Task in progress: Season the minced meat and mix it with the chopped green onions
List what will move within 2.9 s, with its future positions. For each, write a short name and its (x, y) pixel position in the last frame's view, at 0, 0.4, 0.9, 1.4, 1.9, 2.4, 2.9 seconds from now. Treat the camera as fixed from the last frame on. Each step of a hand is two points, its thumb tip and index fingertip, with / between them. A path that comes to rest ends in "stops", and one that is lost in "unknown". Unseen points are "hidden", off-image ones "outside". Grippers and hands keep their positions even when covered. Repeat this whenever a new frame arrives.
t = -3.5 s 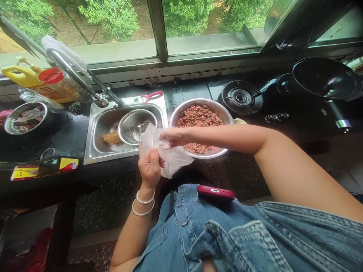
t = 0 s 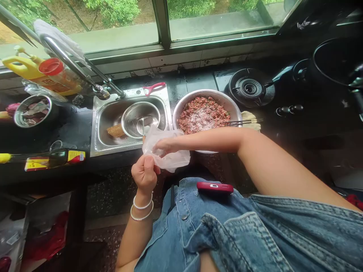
translucent plastic bag of white powder: (166, 151) (168, 149) (170, 148) (169, 147) stops
left hand: (150, 157)/(156, 170) (152, 156)/(156, 170) (155, 152)/(158, 166) stops

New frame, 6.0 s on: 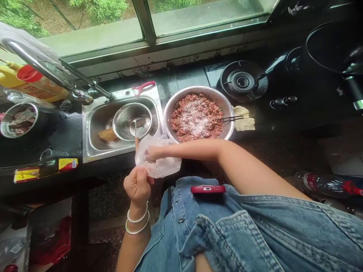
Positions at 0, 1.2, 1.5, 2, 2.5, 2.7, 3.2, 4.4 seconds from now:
translucent plastic bag of white powder: (158, 157) (160, 147) (161, 147) (161, 147) (158, 150) stops
left hand: (142, 168)/(149, 179) (146, 155)/(151, 167) (147, 155)/(151, 167) (146, 155)/(151, 168) (143, 158)/(149, 171) (142, 158)/(148, 171) (142, 159)/(146, 173) (137, 136)/(137, 135)

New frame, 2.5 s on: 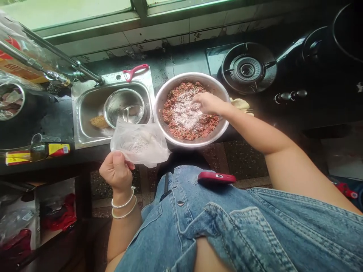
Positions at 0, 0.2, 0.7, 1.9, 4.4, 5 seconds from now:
orange-brown cabinet door: hidden hidden hidden hidden (53, 178) (6, 217)
left hand: (120, 152)/(128, 165) (120, 152)/(128, 165) (119, 154)/(126, 167) (120, 126)/(122, 125) (27, 229)/(25, 226) outside

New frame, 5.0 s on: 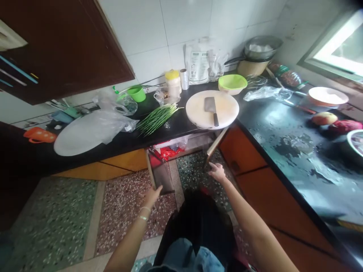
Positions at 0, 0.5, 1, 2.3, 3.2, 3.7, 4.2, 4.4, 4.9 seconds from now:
orange-brown cabinet door: (161, 176) (199, 169) hidden hidden hidden hidden hidden hidden hidden
orange-brown cabinet door: (215, 147) (226, 151) hidden hidden hidden hidden hidden hidden hidden
left hand: (163, 186)/(161, 188) (234, 230)/(232, 227) outside unknown
right hand: (212, 173)/(211, 164) outside unknown

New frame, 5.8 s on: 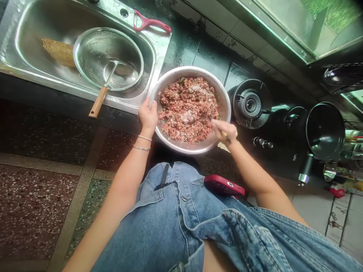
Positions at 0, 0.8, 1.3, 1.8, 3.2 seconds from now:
pair of dark chopsticks: (212, 123) (210, 141) (210, 145) (222, 113) (197, 142)
right hand: (205, 127)/(201, 125) (205, 140)/(200, 138) (209, 147)/(204, 143) (222, 120)/(217, 118) (198, 145)/(193, 142)

